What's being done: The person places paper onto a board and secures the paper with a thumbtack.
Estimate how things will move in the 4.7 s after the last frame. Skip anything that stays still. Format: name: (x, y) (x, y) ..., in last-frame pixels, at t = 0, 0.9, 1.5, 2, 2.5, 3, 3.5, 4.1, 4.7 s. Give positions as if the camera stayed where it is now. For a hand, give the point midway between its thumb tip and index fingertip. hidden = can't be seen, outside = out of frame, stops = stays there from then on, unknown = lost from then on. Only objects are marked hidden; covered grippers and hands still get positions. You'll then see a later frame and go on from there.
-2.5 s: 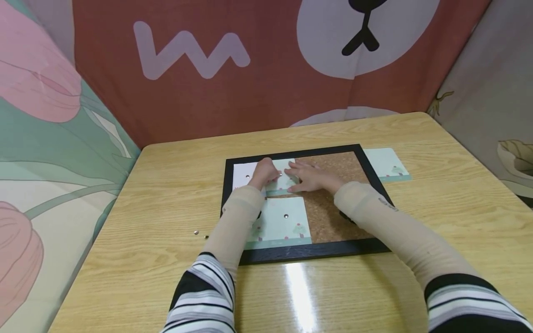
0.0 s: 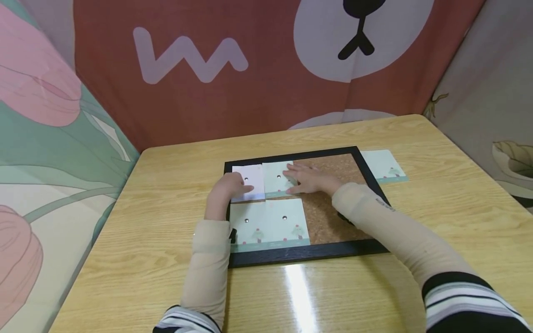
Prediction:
left hand: (249, 189) (227, 203) (228, 213) stops

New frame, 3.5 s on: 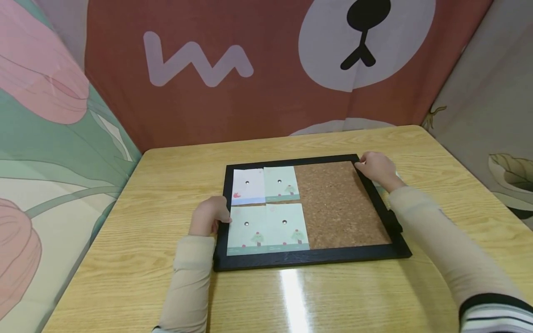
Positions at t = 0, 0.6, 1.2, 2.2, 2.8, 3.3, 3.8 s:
right hand: (362, 164) (386, 176) (389, 179) (393, 178) (398, 171) (398, 166) unknown

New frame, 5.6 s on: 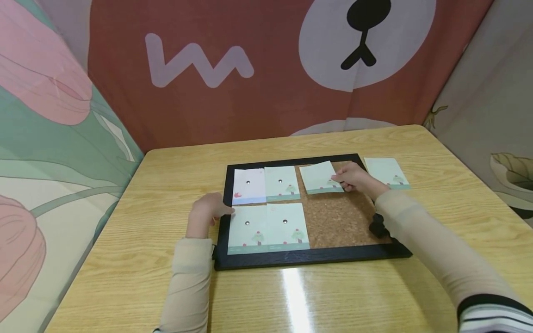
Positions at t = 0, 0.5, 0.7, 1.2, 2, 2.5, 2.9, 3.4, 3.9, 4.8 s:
right hand: (336, 179) (329, 179) (327, 176) (323, 182) (314, 189) unknown

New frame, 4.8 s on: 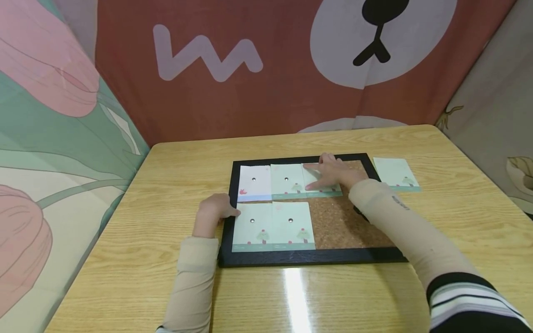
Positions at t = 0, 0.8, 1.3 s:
right hand: (307, 177) (317, 176) unknown

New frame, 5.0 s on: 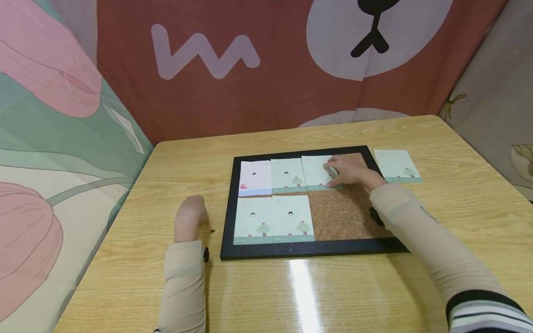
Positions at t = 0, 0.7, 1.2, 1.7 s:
left hand: (202, 215) (218, 193) (255, 172) unknown

